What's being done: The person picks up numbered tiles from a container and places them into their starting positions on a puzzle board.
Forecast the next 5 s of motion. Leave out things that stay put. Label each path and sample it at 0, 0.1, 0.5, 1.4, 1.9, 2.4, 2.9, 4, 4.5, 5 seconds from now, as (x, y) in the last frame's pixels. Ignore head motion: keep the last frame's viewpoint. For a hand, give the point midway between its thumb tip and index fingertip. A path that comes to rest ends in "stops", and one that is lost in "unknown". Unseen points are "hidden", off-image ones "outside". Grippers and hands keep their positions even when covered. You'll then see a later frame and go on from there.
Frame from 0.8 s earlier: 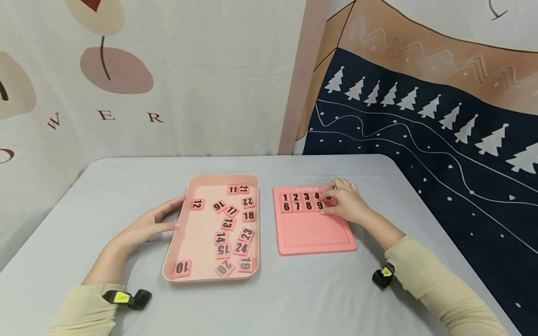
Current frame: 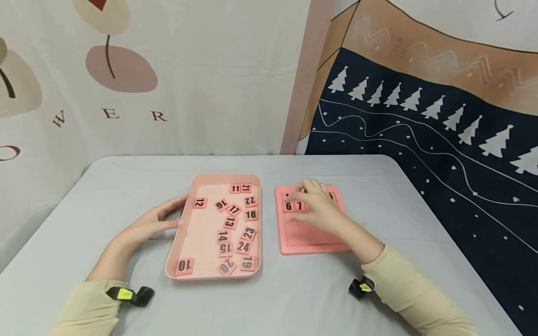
pink number 10 tile: (185, 265) (185, 265) (185, 265) (185, 265) (185, 265) (188, 266) (190, 261) (271, 214) (321, 203) (337, 202)
right hand: (279, 211) (272, 214) (244, 226) (186, 262) (176, 269) (181, 268) (186, 262) (267, 217) (315, 207) (330, 205)

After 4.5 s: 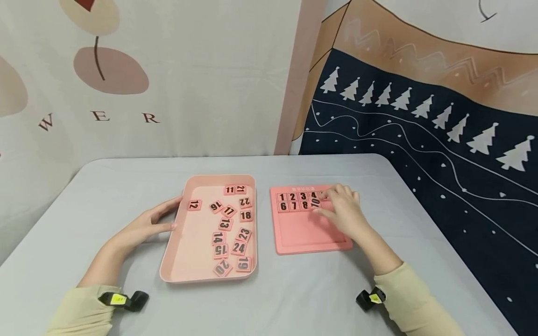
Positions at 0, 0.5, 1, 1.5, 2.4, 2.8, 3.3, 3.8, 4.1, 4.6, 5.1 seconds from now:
pink number 10 tile: (315, 203) (331, 201) stops
right hand: (310, 206) (324, 204) (324, 210) (322, 209) (320, 209) (321, 207) (313, 205) (269, 205) (239, 201) (222, 190) (220, 191)

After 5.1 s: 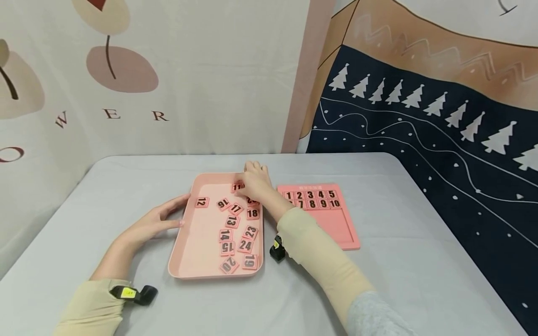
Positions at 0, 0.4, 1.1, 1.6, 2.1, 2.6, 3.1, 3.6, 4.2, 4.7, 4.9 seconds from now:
pink number 11 tile: (237, 187) (239, 188) (254, 187) (282, 201) (293, 213) stops
right hand: (227, 189) (229, 190) (245, 189) (273, 203) (284, 216) (283, 219) (283, 218) (272, 209) (241, 219) (205, 211) (197, 200)

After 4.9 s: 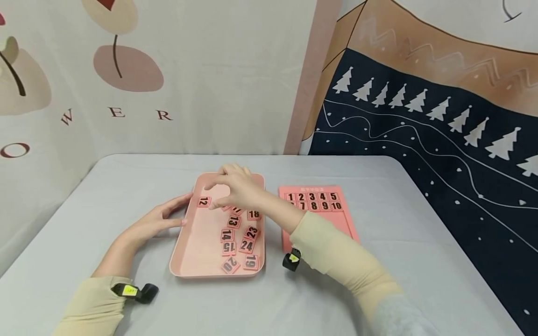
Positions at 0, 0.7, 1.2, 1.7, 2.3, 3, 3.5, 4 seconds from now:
pink number 12 tile: (204, 202) (204, 202) (203, 201) (205, 199) (198, 193) (238, 200) (274, 212) (298, 217)
right hand: (199, 200) (193, 195) (197, 201) (199, 200) (195, 193) (234, 198) (268, 210) (290, 214)

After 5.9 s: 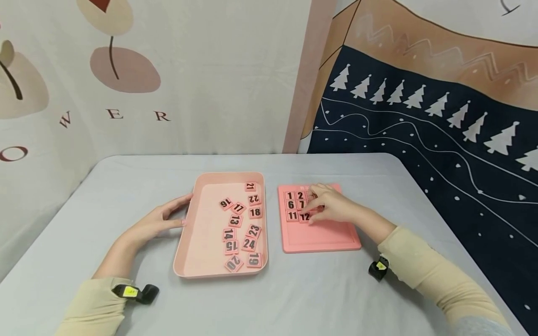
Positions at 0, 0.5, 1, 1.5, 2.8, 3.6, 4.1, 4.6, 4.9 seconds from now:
pink number 13 tile: (235, 220) (235, 220) (235, 220) (235, 220) (235, 222) (260, 213) (301, 216) (319, 218) (320, 218)
right hand: (297, 220) (296, 219) (291, 216) (266, 210) (228, 224) (254, 214) (293, 215) (312, 218) (313, 218)

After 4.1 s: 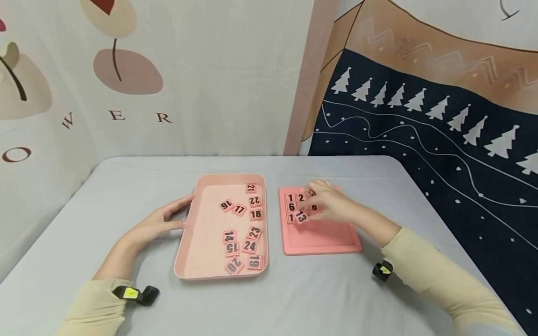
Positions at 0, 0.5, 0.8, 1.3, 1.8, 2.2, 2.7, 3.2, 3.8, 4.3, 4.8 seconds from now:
pink number 13 tile: (302, 217) (320, 220) (321, 220) (319, 219) stops
right hand: (294, 217) (313, 220) (314, 220) (312, 219) (311, 215) (312, 211) (291, 207) (256, 212) (228, 230) (224, 237) (223, 237)

